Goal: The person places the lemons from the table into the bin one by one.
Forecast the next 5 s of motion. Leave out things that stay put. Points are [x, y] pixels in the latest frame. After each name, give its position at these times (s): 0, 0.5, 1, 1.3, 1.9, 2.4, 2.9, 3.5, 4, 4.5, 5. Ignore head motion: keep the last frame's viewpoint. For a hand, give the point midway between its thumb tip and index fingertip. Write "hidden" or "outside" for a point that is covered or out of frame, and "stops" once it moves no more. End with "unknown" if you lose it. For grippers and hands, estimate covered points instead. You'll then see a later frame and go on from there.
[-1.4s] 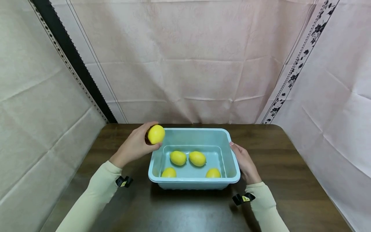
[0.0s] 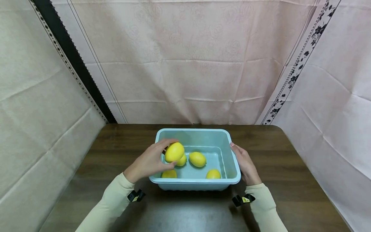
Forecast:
light blue plastic bin: [194, 158] [194, 158] [194, 158] [194, 158] [194, 158] [194, 158] [185, 162] [171, 167] [158, 167] [154, 166] [155, 164]
yellow lemon: [174, 153] [181, 159] [185, 161] [195, 171] [195, 171] [203, 172] [196, 176] [183, 182] [173, 180] [168, 177] [168, 175]
left hand: [176, 153] [183, 159] [186, 162] [186, 159] [164, 142] [156, 144] [147, 149] [133, 155] [119, 158] [114, 160] [115, 158]
right hand: [228, 144] [228, 144] [228, 144] [228, 144] [228, 143] [227, 144] [220, 149] [209, 157] [205, 156] [209, 155] [203, 144]

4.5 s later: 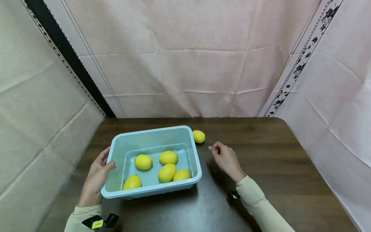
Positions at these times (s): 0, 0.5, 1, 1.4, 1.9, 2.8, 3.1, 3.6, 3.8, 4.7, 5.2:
yellow lemon: [198, 137] [198, 137] [198, 137] [196, 136] [195, 137] [199, 131] [200, 126] [196, 124] [194, 125] [182, 136] [179, 142]
right hand: [209, 150] [203, 139] [196, 135] [194, 134] [192, 136] [195, 129] [197, 126] [193, 124] [190, 125] [179, 137] [176, 143]

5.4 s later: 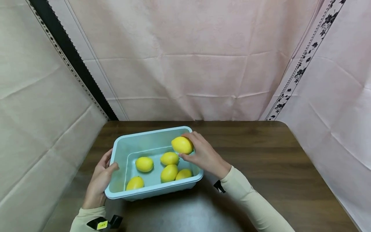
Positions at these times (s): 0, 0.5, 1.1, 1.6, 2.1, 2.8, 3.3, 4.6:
yellow lemon: [182, 145] [182, 148] [181, 146] [178, 149] [179, 158] [179, 158] [179, 158] [182, 161]
right hand: [179, 147] [179, 149] [179, 148] [176, 150] [178, 148] [191, 142] [193, 144] [197, 147]

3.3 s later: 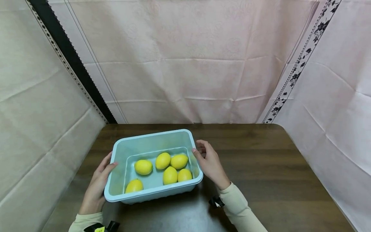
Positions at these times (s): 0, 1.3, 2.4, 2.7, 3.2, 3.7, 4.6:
light blue plastic bin: [154, 166] [158, 165] [180, 162] [185, 161] [189, 158] [193, 156] [194, 150]
yellow lemon: [170, 176] [173, 176] [192, 177] [195, 176] [199, 173] [201, 170] [202, 163]
yellow lemon: [179, 161] [183, 162] [202, 163] [205, 163] [209, 160] [210, 158] [211, 153]
left hand: [114, 156] [118, 153] [139, 149] [144, 148] [149, 144] [153, 142] [154, 136]
right hand: [193, 146] [197, 149] [218, 150] [222, 150] [226, 148] [229, 146] [229, 140]

